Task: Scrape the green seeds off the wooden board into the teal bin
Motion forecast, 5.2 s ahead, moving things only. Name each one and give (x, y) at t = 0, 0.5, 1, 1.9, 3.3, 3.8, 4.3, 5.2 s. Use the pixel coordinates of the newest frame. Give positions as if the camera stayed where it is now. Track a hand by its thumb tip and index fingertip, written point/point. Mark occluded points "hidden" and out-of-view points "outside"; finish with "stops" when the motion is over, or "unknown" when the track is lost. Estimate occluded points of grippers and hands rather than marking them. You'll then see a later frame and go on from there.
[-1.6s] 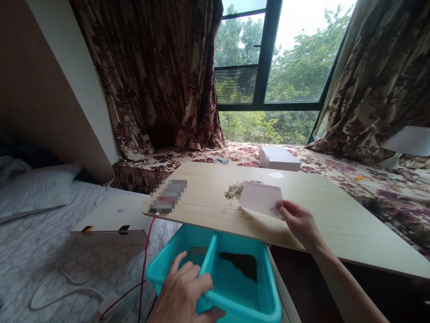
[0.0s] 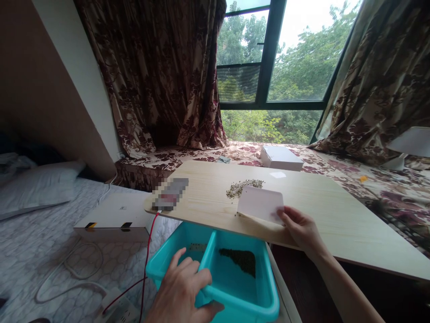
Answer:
white plastic scraper: (261, 204) (251, 213) (278, 205) (267, 200) (280, 199) (267, 189) (265, 191) (267, 195)
teal two-compartment bin: (212, 270) (204, 266) (226, 271) (240, 275) (225, 268) (223, 269) (222, 267) (221, 263)
left hand: (212, 299)/(204, 292) (206, 296)/(197, 287) (234, 309)/(219, 292) (254, 315)/(236, 298) (225, 293)/(221, 293) (215, 287)/(216, 291) (208, 276)/(213, 286) (207, 268)/(214, 281)
right hand: (278, 210)/(275, 210) (269, 218)/(267, 218) (293, 212)/(290, 210) (281, 212)/(280, 211) (293, 204)/(294, 204) (281, 192)/(280, 191) (279, 193)/(278, 192) (281, 197)/(281, 196)

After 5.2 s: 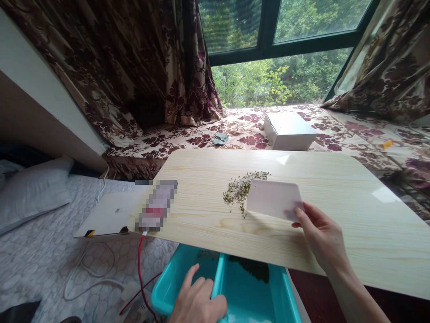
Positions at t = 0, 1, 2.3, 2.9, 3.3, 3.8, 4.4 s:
white plastic scraper: (274, 200) (275, 210) (276, 208) (272, 203) (275, 208) (273, 212) (266, 209)
teal two-compartment bin: (222, 285) (217, 286) (219, 288) (210, 284) (214, 287) stops
left hand: (206, 295)/(214, 310) (208, 307)/(209, 315) (233, 320)/(213, 319) (218, 314)/(205, 316) (228, 319)/(209, 318) (229, 318)/(210, 316) (230, 314)/(209, 314)
right hand: (295, 207)/(293, 200) (297, 220)/(295, 214) (294, 222)/(294, 218) (288, 217)/(287, 214) (292, 222)/(291, 218) (291, 227)/(290, 222) (285, 222)/(283, 218)

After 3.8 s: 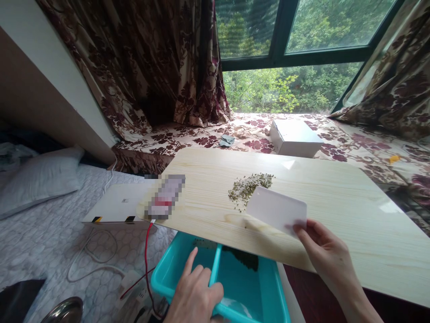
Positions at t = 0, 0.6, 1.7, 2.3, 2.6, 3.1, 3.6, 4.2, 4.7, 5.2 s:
white plastic scraper: (277, 211) (269, 207) (273, 222) (257, 230) (269, 219) (262, 203) (257, 207) (238, 232) (227, 228) (216, 231)
teal two-compartment bin: (217, 276) (217, 276) (214, 276) (206, 274) (207, 274) (203, 274) (202, 272) (197, 275) (190, 275) (185, 274)
left hand: (229, 306)/(211, 301) (230, 302)/(210, 299) (222, 308)/(208, 302) (215, 303)/(201, 300) (218, 306)/(202, 303) (212, 308)/(198, 303) (212, 305)/(197, 300) (201, 309)/(191, 306) (191, 308)/(184, 308) (181, 309)/(175, 313)
right hand: (294, 225)/(292, 221) (287, 220)/(286, 217) (293, 238)/(290, 233) (274, 245)/(273, 243) (285, 237)/(284, 230) (277, 218)/(275, 214) (274, 220)/(272, 217) (259, 241)/(253, 239) (247, 234)/(241, 231) (235, 233)/(231, 237)

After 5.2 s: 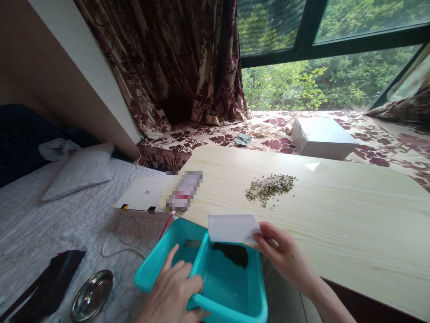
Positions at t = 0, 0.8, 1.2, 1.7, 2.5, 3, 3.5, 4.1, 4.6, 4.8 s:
white plastic scraper: (234, 229) (296, 206) (290, 208) (308, 215) (297, 215) (294, 215) (292, 216) (306, 222) (294, 219) (303, 218)
teal two-compartment bin: (202, 266) (234, 276) (233, 274) stops
left hand: (198, 299)/(193, 301) (224, 280)/(226, 296) (227, 288)/(223, 295) (222, 285)/(223, 293) (226, 285)/(223, 293) (230, 294)/(223, 295) (232, 300)/(223, 295) (234, 299)/(224, 295) (235, 302)/(224, 296) (232, 298)/(223, 295)
right hand: (253, 233)/(249, 237) (316, 221)/(313, 218) (309, 221)/(307, 219) (329, 231)/(328, 226) (320, 231)/(316, 227) (315, 231)/(313, 227) (314, 232)/(312, 227) (330, 240)/(326, 233) (317, 237)/(314, 233) (323, 235)/(320, 231)

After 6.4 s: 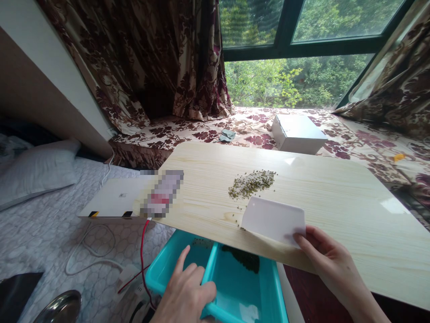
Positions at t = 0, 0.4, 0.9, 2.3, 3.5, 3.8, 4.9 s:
white plastic scraper: (273, 221) (269, 235) (260, 208) (286, 206) (270, 207) (267, 204) (273, 207)
teal two-compartment bin: (212, 274) (208, 273) (197, 271) (216, 276) (214, 274) (212, 273) (211, 273)
left hand: (219, 305)/(206, 300) (214, 306)/(201, 304) (199, 301)/(190, 300) (221, 309)/(207, 300) (221, 307)/(205, 297) (221, 309)/(204, 297) (217, 305)/(202, 298)
right hand: (294, 234)/(290, 231) (291, 247)/(286, 242) (277, 222)/(275, 221) (302, 223)/(302, 217) (289, 222)/(287, 218) (284, 217)/(282, 214) (287, 223)/(286, 220)

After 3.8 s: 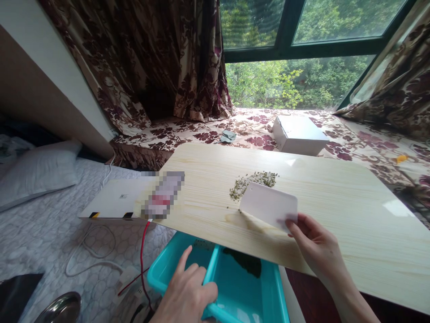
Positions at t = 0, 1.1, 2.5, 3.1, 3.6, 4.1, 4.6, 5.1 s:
white plastic scraper: (269, 206) (275, 210) (265, 220) (272, 225) (267, 210) (242, 222) (291, 209) (281, 215)
teal two-compartment bin: (214, 276) (212, 276) (209, 275) (209, 276) (208, 275) (197, 273) (209, 276) (233, 284)
left hand: (222, 313)/(205, 301) (218, 309)/(203, 301) (219, 314)/(202, 303) (218, 315)/(201, 305) (218, 312)/(201, 302) (194, 299)/(189, 301) (208, 307)/(199, 306) (229, 293)/(225, 307)
right hand: (287, 220)/(285, 217) (290, 226)/(288, 222) (282, 239)/(280, 233) (286, 244)/(287, 240) (281, 228)/(280, 224) (261, 235)/(258, 233) (309, 227)/(309, 223) (297, 233)/(296, 229)

